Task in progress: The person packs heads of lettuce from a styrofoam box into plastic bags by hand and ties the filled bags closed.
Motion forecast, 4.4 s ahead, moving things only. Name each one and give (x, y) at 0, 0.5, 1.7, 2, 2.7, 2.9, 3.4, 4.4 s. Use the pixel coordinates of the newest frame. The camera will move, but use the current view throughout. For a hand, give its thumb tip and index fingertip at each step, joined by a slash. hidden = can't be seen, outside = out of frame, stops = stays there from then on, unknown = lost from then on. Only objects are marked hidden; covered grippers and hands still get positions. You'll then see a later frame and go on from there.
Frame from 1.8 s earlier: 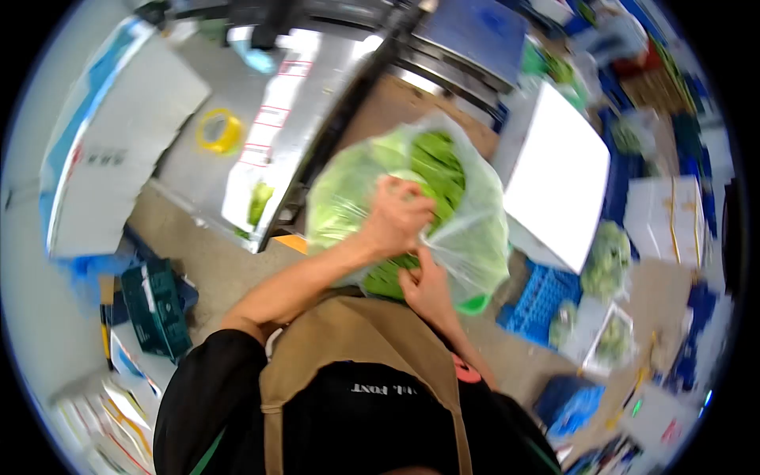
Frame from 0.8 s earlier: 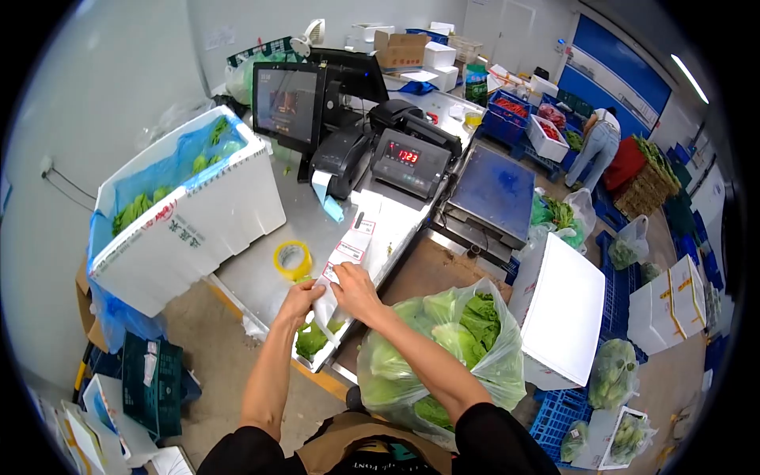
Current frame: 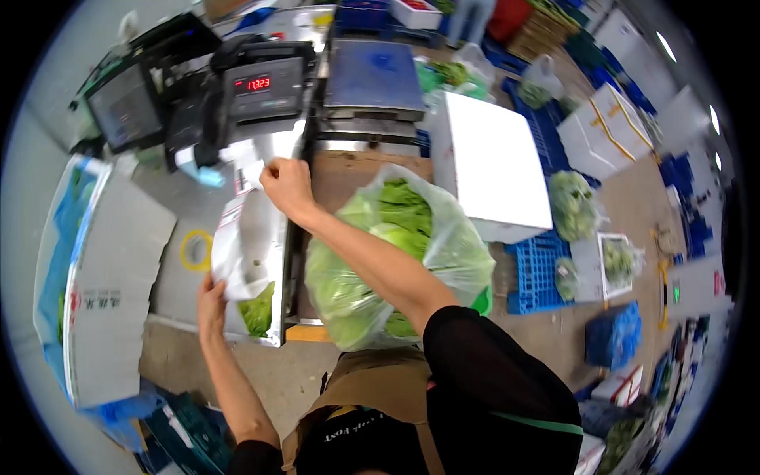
tied plastic bag full of lettuce: (398, 255) (397, 259) (383, 263) (383, 265) (514, 311) (544, 315) (583, 292) (605, 180)
red-bordered label sticker: (255, 173) hidden (458, 221) (461, 232) (581, 298) (598, 318) (624, 308) (643, 200)
left hand: (224, 281)/(221, 265) (393, 301)/(390, 279) (422, 308)/(423, 296) (440, 329)/(427, 316) (595, 346)/(591, 346) (607, 343)/(603, 338) (631, 293)/(625, 287) (655, 188)/(651, 182)
right hand: (267, 170)/(270, 174) (461, 203)/(460, 199) (475, 246)/(465, 243) (479, 276)/(460, 275) (564, 336)/(551, 333) (575, 360)/(568, 352) (597, 343)/(593, 333) (628, 216)/(624, 208)

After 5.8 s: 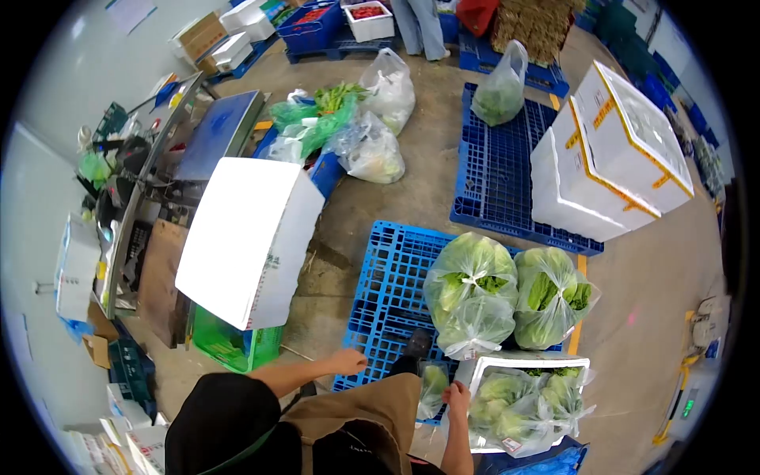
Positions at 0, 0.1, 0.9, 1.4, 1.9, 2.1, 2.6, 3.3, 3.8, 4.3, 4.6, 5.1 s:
left hand: (365, 367)/(363, 366) (334, 379)/(335, 375) (209, 451)/(214, 450) (154, 413)/(157, 412) (149, 414)/(153, 414) (134, 402)/(138, 402) (109, 338)/(111, 336) (123, 293)/(125, 291) (130, 307)/(132, 305) (120, 315)/(123, 315) (121, 314)/(124, 313) (116, 313)/(118, 311)
right hand: (453, 384)/(451, 380) (420, 376)/(420, 372) (185, 392)/(182, 386) (217, 370)/(218, 372) (146, 367)/(150, 364) (145, 367)/(151, 365) (152, 349)/(154, 350) (139, 341)/(145, 342) (132, 344)/(137, 344) (128, 339)/(134, 341) (135, 324)/(140, 323) (129, 309)/(128, 310)

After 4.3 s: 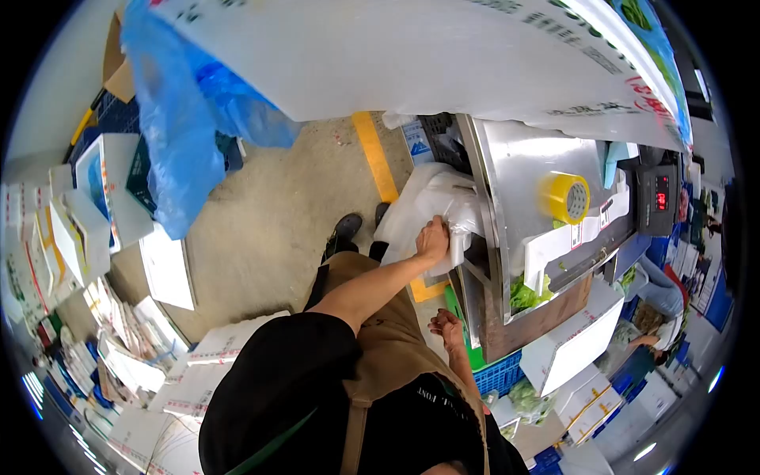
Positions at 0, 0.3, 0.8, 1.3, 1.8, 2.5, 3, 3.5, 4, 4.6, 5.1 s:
large translucent plastic bag: hidden hidden hidden (405, 174) (414, 158) (408, 186) (427, 198) (400, 221) (337, 284) (441, 398) (448, 433)
left hand: (443, 226)/(439, 223) (430, 208)/(426, 201) (401, 169)/(404, 163) (393, 178)/(393, 171) (402, 132)/(397, 132) (384, 184)/(383, 172) (408, 191)/(411, 181) (378, 213)/(372, 209) (319, 298)/(321, 293) (410, 393)/(419, 391) (454, 415)/(448, 414)
right hand: (440, 313)/(437, 310) (433, 249)/(434, 247) (448, 214)/(437, 203) (479, 218)/(467, 208) (406, 226)/(405, 224) (433, 209)/(432, 204) (440, 241)/(431, 232) (414, 279)/(412, 273) (380, 288)/(367, 268) (457, 405)/(457, 402) (453, 429)/(461, 431)

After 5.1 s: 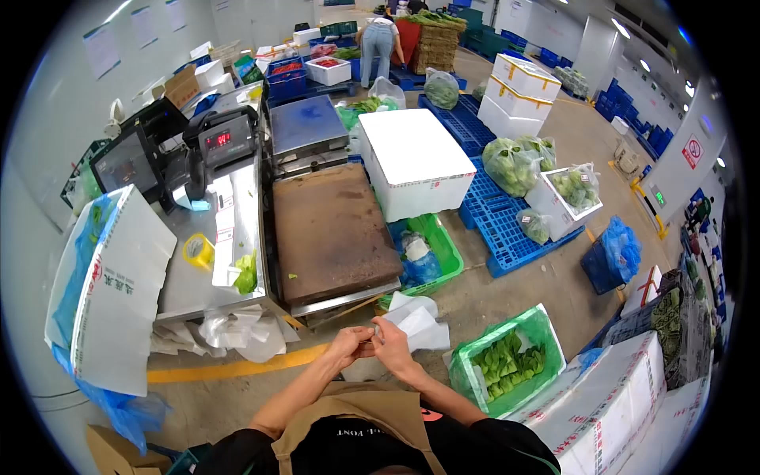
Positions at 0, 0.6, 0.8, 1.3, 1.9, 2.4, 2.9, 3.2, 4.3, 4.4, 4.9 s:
large translucent plastic bag: (404, 330) (371, 310) (373, 302) (368, 291) (370, 249) (349, 236) (322, 224) (335, 229) (196, 188) stops
left hand: (371, 328)/(376, 334) (288, 250)/(289, 253) (307, 238)/(315, 245) (279, 306)/(282, 287) (330, 285)/(328, 281) (344, 226)/(341, 218) (336, 211)/(321, 204) (332, 262)/(333, 251) (65, 259)/(67, 260) (67, 269)/(70, 271) (96, 232)/(98, 233)
right hand: (373, 333)/(374, 321) (470, 350)/(474, 343) (474, 322)/(471, 310) (401, 246)/(414, 223) (395, 161)/(415, 143) (349, 234)/(351, 221) (342, 224)/(330, 215) (346, 183)/(350, 174) (167, 189)/(157, 186) (118, 197)/(109, 192) (112, 167)/(115, 168)

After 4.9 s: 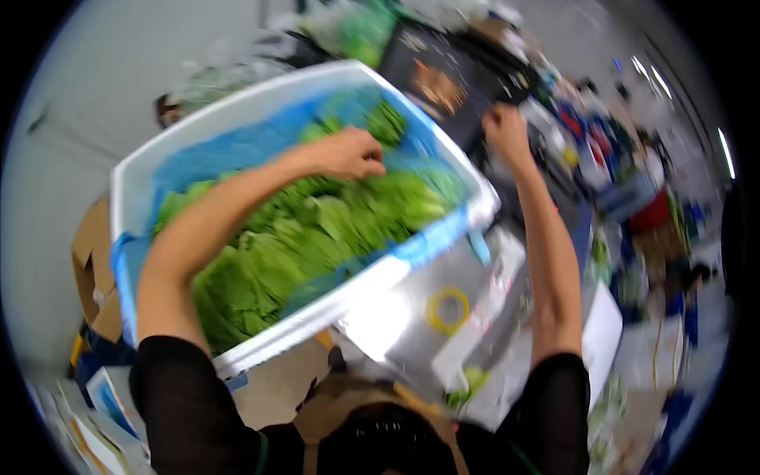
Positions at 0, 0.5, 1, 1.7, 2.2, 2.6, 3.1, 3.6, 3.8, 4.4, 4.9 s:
white styrofoam lettuce box: (297, 220) (325, 226) (352, 242) (345, 265) stops
blue plastic box liner: (267, 154) (316, 155) (359, 183) (390, 178) (303, 176) (311, 186) (481, 244) stops
yellow tape roll: (448, 310) (449, 311) (505, 282) (512, 276) stops
head of green lettuce: (384, 122) (384, 122) (384, 122) (384, 122) (384, 122) (409, 157) (443, 164) (546, 269) (605, 256) (623, 258) (569, 344)
head of green lettuce: (410, 199) (410, 199) (410, 199) (410, 199) (410, 199) (410, 199) (410, 199) (410, 199) (410, 199) (410, 199) (476, 223)
left hand: (379, 170)/(373, 165) (415, 287)/(423, 238) (486, 319)/(488, 276) (458, 99)/(455, 91) (367, 153)/(352, 163) (375, 106)/(368, 116) (411, 143)/(383, 107) (614, 178)/(560, 88) (623, 230)/(593, 174) (394, 316)/(407, 293) (491, 255)/(515, 203)
right hand: (487, 115)/(486, 118) (442, 333)/(455, 299) (505, 301)/(514, 294) (504, 277)/(500, 250) (555, 151)/(551, 141) (498, 193)/(492, 182) (504, 191)/(512, 145) (595, 197)/(540, 127) (652, 228)/(626, 175) (653, 266)/(651, 230) (588, 340)/(581, 315)

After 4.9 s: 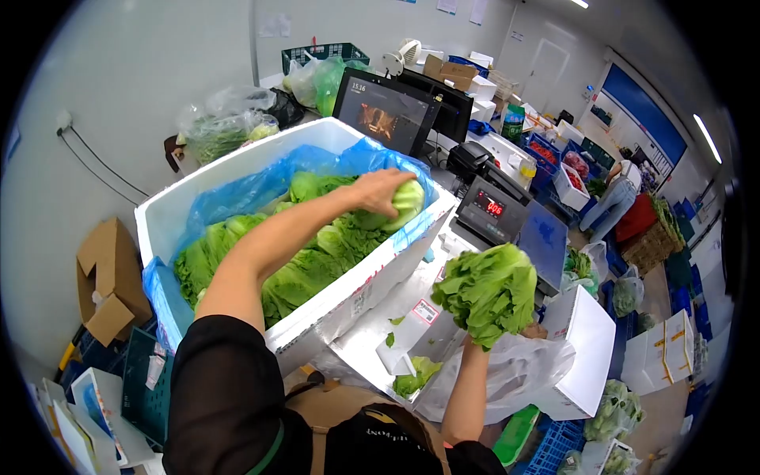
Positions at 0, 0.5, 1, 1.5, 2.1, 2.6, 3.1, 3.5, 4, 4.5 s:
large translucent plastic bag: (511, 370) (511, 370) (511, 370) (511, 370) (489, 384) (485, 371) (502, 376) (543, 350) (515, 365) (496, 361)
head of green lettuce: (489, 292) (485, 308) (469, 383) (514, 414) (515, 380) (527, 357) (526, 358) (532, 356) (533, 345) (531, 349)
head of green lettuce: (389, 205) (318, 163) (477, 324) (540, 368) (572, 321) (572, 321) (572, 321) (572, 321) hidden hidden
left hand: (393, 219)/(412, 179) (292, 112)/(314, 113) (511, 303)/(511, 300) (566, 340)/(555, 351) (488, 372)/(495, 352) (475, 376)/(485, 365) (545, 315)/(548, 308) (594, 297)/(599, 294) (549, 351)/(560, 332) (437, 247)/(440, 236)
right hand: (513, 288)/(499, 265) (532, 283)/(514, 251) (536, 337)/(525, 310) (531, 397)/(523, 386) (537, 374)/(535, 375) (536, 336)/(539, 344) (525, 337)/(533, 339) (534, 335)/(540, 338) (520, 341)/(527, 340) (525, 354)/(524, 348)

